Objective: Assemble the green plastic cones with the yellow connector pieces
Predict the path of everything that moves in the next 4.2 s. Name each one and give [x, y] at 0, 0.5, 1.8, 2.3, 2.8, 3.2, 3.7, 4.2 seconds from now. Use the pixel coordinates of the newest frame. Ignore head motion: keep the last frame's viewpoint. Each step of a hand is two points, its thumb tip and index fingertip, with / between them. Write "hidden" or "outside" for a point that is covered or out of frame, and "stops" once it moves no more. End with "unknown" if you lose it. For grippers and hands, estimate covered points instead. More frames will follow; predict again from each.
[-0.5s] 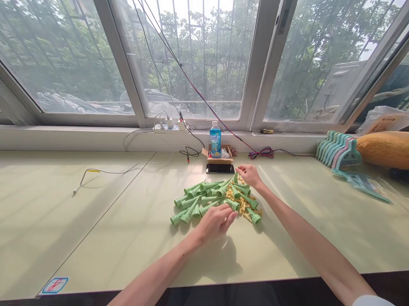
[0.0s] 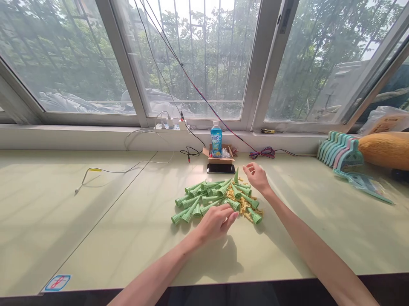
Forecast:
green plastic cone: [244, 185] [244, 185] [250, 178] [223, 193] [220, 189] [221, 192] stops
left hand: [235, 213]/[227, 226] [236, 213]/[228, 226] [236, 212]/[231, 223] [228, 198]/[226, 200] [225, 193]/[222, 198] [222, 191]/[221, 202] [226, 193]/[226, 196] [226, 192]/[229, 191]
right hand: [243, 167]/[246, 168] [247, 183]/[247, 186] [259, 175]/[257, 179] [234, 196]/[229, 199] [229, 202]/[226, 196] [226, 205]/[225, 196] [222, 209]/[226, 195] [223, 208]/[226, 196]

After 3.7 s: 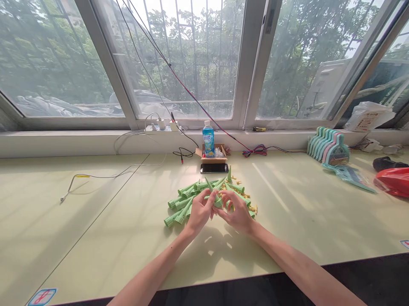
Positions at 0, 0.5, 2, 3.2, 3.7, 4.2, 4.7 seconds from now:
right hand: [215, 208]/[219, 195] [216, 208]/[219, 195] [225, 194]/[224, 190] [224, 192]/[226, 194] [225, 190]/[226, 195] [227, 191]/[227, 197] [225, 198]/[222, 203]

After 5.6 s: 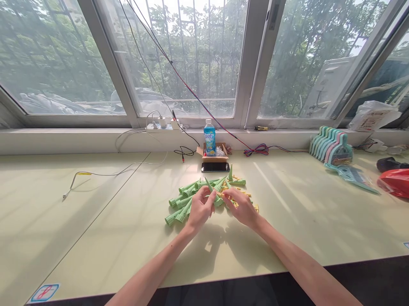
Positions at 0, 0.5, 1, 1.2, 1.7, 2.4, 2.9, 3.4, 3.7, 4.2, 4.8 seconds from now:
green plastic cone: [210, 187] [210, 187] [212, 188] [213, 188] [213, 188] [215, 191] [217, 193] [220, 197] [223, 192] [222, 199] [220, 194]
left hand: [218, 190]/[215, 195] [217, 191]/[216, 191] [219, 193]/[219, 193] [220, 193]/[219, 192] [219, 194]/[218, 194] [220, 196]/[220, 195] [220, 199]/[221, 199] [222, 202]/[226, 196] [218, 194]/[217, 192] [221, 195]/[218, 193] [223, 199]/[219, 188]
right hand: [225, 198]/[222, 198] [227, 197]/[221, 197] [227, 197]/[221, 197] [227, 196]/[221, 197] [227, 196]/[222, 199] [226, 196]/[226, 203] [225, 194]/[227, 204] [225, 192]/[228, 201] [232, 189]/[231, 195] [228, 193]/[229, 198] [228, 192]/[229, 198]

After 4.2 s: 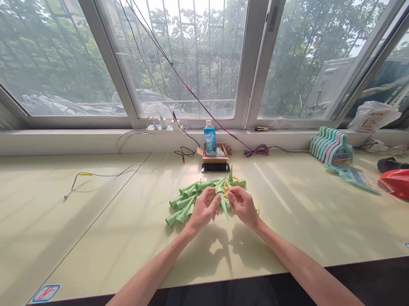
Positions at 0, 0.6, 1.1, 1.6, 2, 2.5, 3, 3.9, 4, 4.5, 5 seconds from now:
green plastic cone: [222, 200] [220, 194] [220, 195] [221, 198] [222, 193] [222, 190] [223, 190] [227, 194] [227, 195] [227, 202] [224, 197]
left hand: [221, 195]/[219, 193] [223, 199]/[219, 189] [214, 189]/[222, 211] [218, 191]/[223, 212] [224, 198]/[224, 201] [225, 200]/[224, 196] [226, 201]/[225, 198] [221, 196]/[220, 199] [219, 194]/[220, 208] [226, 201]/[222, 209] [225, 203]/[224, 200]

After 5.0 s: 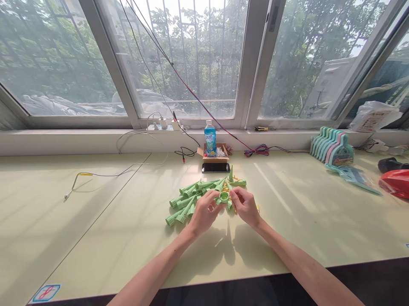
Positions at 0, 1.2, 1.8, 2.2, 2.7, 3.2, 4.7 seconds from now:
left hand: [226, 203]/[225, 200] [225, 199]/[226, 206] [225, 203]/[225, 197] [219, 193]/[220, 205] [224, 196]/[225, 211] [227, 203]/[226, 201] [226, 201]/[224, 205]

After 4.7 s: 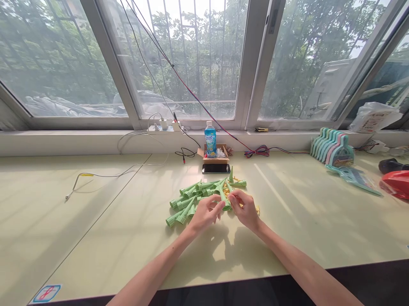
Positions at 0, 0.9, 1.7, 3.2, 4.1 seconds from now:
green plastic cone: [224, 196] [226, 198] [227, 206] [226, 203] [228, 197]
left hand: [226, 202]/[224, 206] [219, 193]/[223, 214] [228, 204]/[222, 203] [224, 198]/[223, 213] [221, 195]/[221, 205]

